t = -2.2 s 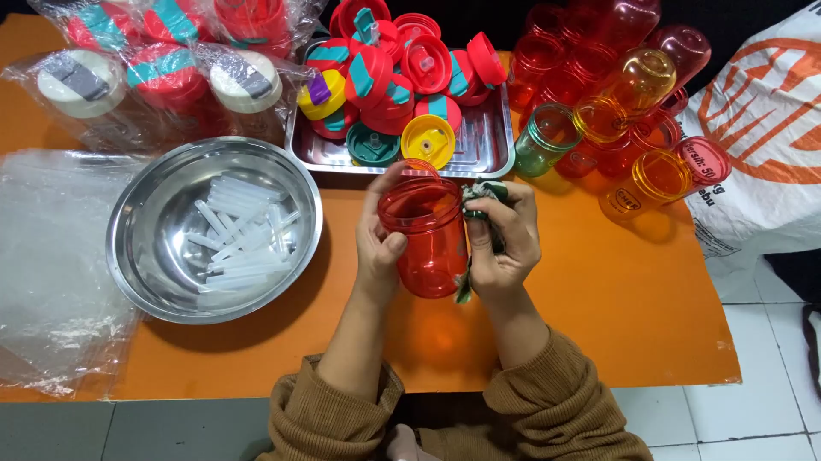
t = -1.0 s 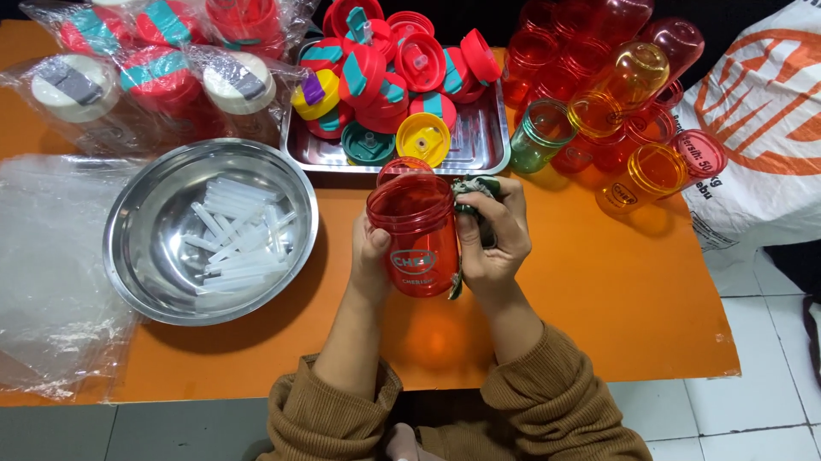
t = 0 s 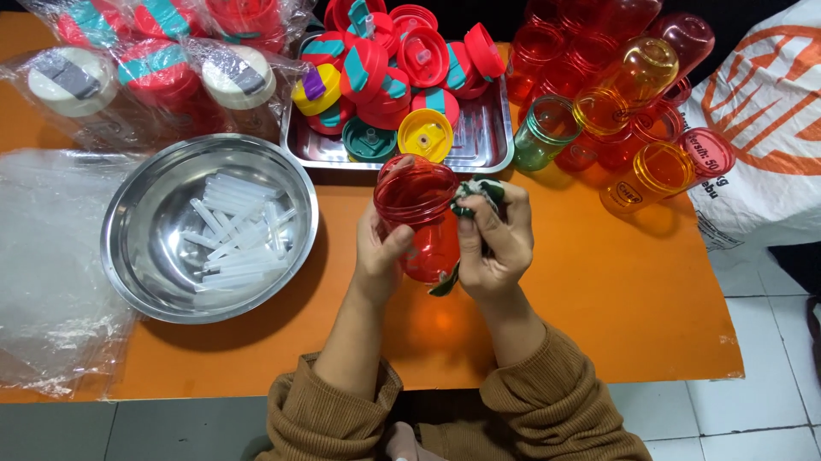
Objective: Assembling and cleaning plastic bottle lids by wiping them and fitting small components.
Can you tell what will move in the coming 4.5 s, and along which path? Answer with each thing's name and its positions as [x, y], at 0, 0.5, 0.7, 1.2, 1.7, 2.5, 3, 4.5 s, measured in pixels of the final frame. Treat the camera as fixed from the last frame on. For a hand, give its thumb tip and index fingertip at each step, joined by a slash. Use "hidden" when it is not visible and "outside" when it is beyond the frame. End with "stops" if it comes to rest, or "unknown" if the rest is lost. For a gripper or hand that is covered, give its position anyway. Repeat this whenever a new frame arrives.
left hand: [415, 230]/[416, 164] [429, 231]/[421, 171] [410, 232]/[403, 164] [411, 231]/[414, 162] [426, 231]/[403, 163] [431, 244]/[418, 167] [421, 244]/[412, 170] [396, 229]/[416, 167]
right hand: [468, 216]/[463, 197] [460, 223]/[453, 206] [467, 216]/[459, 199] [478, 224]/[475, 204] [442, 228]/[438, 215] [449, 233]/[442, 219] [448, 231]/[443, 220] [467, 217]/[462, 202]

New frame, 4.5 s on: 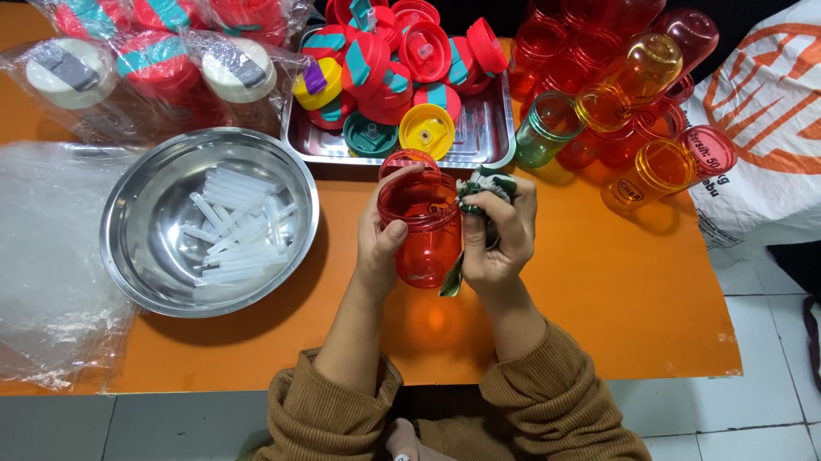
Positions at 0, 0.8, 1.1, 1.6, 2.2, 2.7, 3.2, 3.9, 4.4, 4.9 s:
red translucent plastic cup: [422, 227] [417, 220] [426, 223] [426, 223] [435, 249] [439, 226] [436, 232] [443, 221] [434, 210] [440, 219]
green and white patterned cloth: [482, 201] [450, 208] [464, 198] [465, 201] [464, 199] [489, 193] hidden [500, 212] [513, 236] [525, 263]
left hand: [401, 224]/[421, 162] [430, 259]/[389, 167] [423, 244]/[404, 171] [407, 236]/[413, 152] [413, 258]/[450, 175] [471, 274]/[417, 173] [480, 268]/[443, 188] [479, 260]/[429, 174] [474, 242]/[417, 165] [399, 235]/[422, 174]
right hand: [472, 213]/[467, 198] [461, 223]/[459, 205] [476, 209]/[475, 194] [477, 213]/[473, 197] [481, 197]/[458, 194] [497, 189]/[514, 161] [470, 202]/[432, 211] [499, 180]/[461, 178] [508, 206]/[473, 200] [497, 240]/[467, 232]

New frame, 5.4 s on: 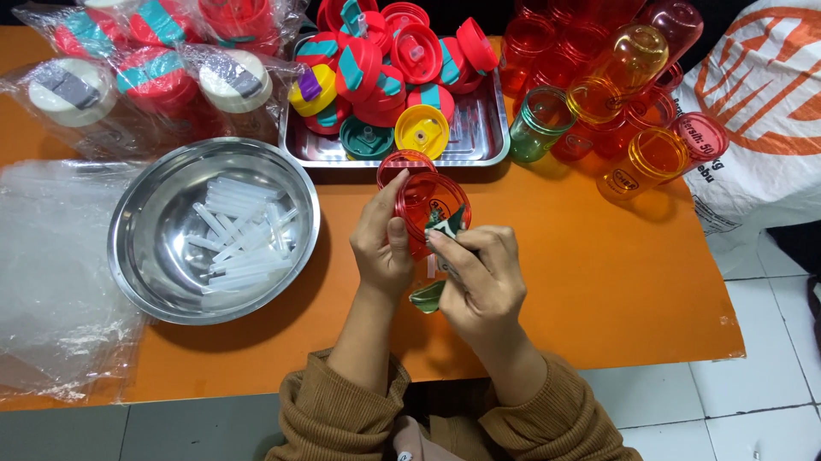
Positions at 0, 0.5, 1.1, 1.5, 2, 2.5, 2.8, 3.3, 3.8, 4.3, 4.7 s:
red translucent plastic cup: [430, 213] [423, 214] [366, 205] [357, 202] [344, 205] [439, 225] [475, 223] [568, 176] [579, 174] [563, 181] [563, 181]
green and white patterned cloth: [443, 241] [404, 251] [465, 240] [489, 251] [489, 251] [489, 251] [489, 251] [495, 245] [495, 243] [489, 241] [489, 296]
left hand: [395, 221]/[405, 174] [385, 227]/[399, 178] [310, 223]/[336, 178] [305, 222]/[327, 175] [313, 231]/[295, 182] [407, 265]/[410, 186] [448, 263]/[443, 184] [510, 261]/[499, 224] [504, 269]/[496, 236] [502, 250]/[510, 240] [375, 138]/[373, 127]
right hand: [458, 241]/[428, 238] [457, 252]/[410, 241] [463, 221]/[463, 205] [428, 248]/[442, 236] [431, 243]/[446, 243] [476, 276]/[473, 198] [457, 263]/[495, 188] [533, 183]/[597, 174] [554, 174]/[613, 174] [575, 185]/[625, 185] [469, 163]/[460, 151]

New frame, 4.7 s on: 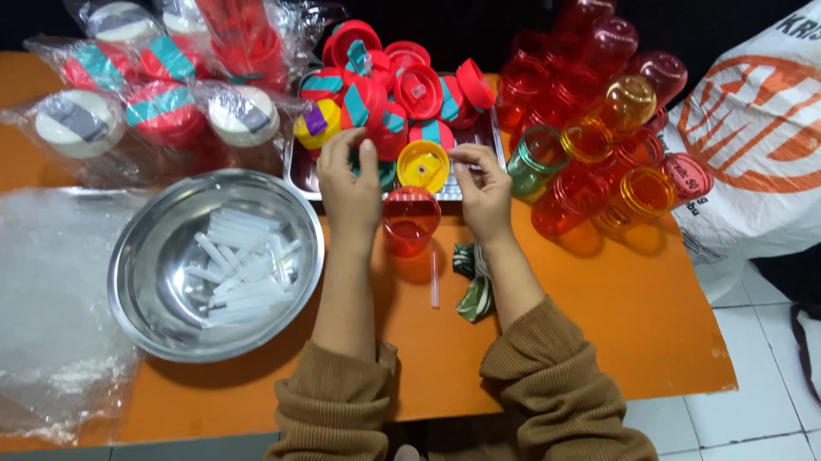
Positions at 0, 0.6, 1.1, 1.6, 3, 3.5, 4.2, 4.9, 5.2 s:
green and white patterned cloth: [475, 282] [475, 282] [475, 282] [475, 282] [400, 229] [408, 228] [416, 201] [388, 229] [402, 217]
red lid with teal flip tab: [364, 105] [394, 133] [441, 112] [377, 181] [376, 193] [374, 199] [394, 215] [397, 203] [371, 201]
left hand: [367, 142]/[365, 132] [353, 158]/[374, 144] [384, 150]/[379, 112] [337, 174]/[359, 133] [334, 201]/[359, 149] [338, 206]/[366, 157] [348, 219]/[400, 170] [342, 204]/[396, 162] [314, 202]/[363, 158]
right hand: [457, 165]/[449, 153] [420, 147]/[412, 134] [462, 112]/[457, 116] [453, 187]/[460, 167] [394, 228]/[393, 206] [403, 230]/[409, 217] [427, 210]/[423, 197] [400, 240]/[389, 220] [410, 219]/[401, 199]

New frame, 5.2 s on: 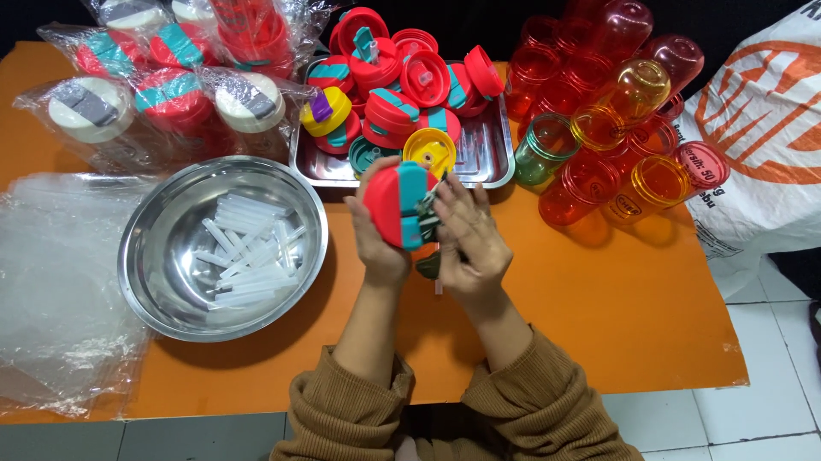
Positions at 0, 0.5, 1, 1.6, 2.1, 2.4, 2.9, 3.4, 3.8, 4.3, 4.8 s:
green and white patterned cloth: [431, 223] [406, 244] [424, 226] [403, 243] [408, 240] [440, 226] [432, 227] [451, 212] [418, 244] [434, 222] [428, 231]
red lid with teal flip tab: [403, 205] [394, 202] [424, 210] [405, 201] [405, 201] [415, 207] [418, 205] [421, 211] [424, 205] [412, 197] [412, 204]
left hand: [341, 203]/[393, 160] [342, 193]/[372, 155] [402, 200]/[439, 177] [350, 194]/[398, 155] [352, 198]/[398, 156] [368, 199]/[410, 159] [376, 195]/[414, 158] [375, 191]/[418, 165] [379, 198]/[426, 163] [413, 204]/[399, 154] [417, 206]/[404, 163]
right hand: [439, 225]/[432, 204] [414, 251]/[403, 235] [429, 239]/[428, 199] [415, 244]/[397, 231] [421, 237]/[407, 230] [438, 223]/[439, 216] [446, 226]/[425, 219] [465, 211]/[450, 197] [428, 251]/[396, 244] [421, 242]/[421, 219] [425, 241]/[416, 223]

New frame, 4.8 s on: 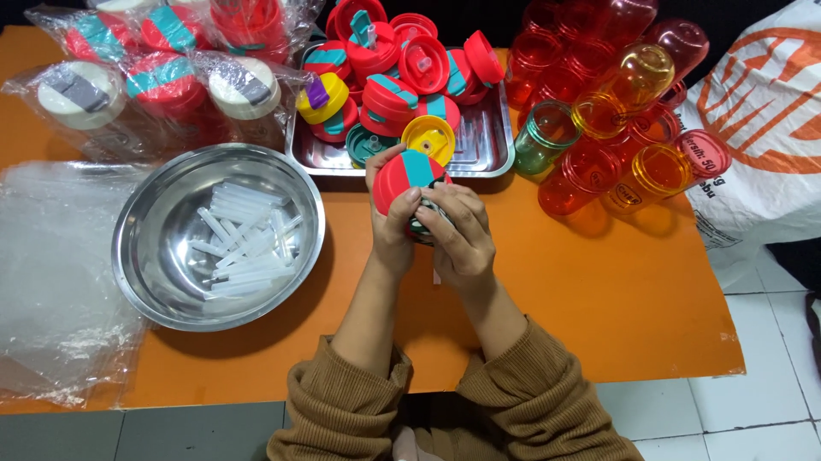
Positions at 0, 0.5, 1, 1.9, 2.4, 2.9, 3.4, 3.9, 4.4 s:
green and white patterned cloth: [426, 219] [430, 223] [426, 222] [439, 224] [439, 233] [420, 239] [445, 248] [447, 216] [448, 216]
red lid with teal flip tab: [409, 191] [415, 195] [414, 193] [418, 194] [422, 199] [381, 193] [422, 198] stops
left hand: [415, 193]/[402, 149] [409, 195]/[406, 153] [414, 200]/[408, 152] [400, 191]/[402, 152] [406, 191]/[413, 155] [352, 192]/[351, 154] [405, 200]/[413, 156] [396, 196]/[406, 156] [399, 195]/[403, 153]
right hand: [423, 228]/[414, 210] [411, 247]/[424, 212] [438, 226]/[414, 212] [433, 227]/[431, 214] [434, 235]/[428, 223] [415, 240]/[411, 224] [438, 247]/[439, 230] [444, 232]/[428, 203] [451, 223]/[429, 206]

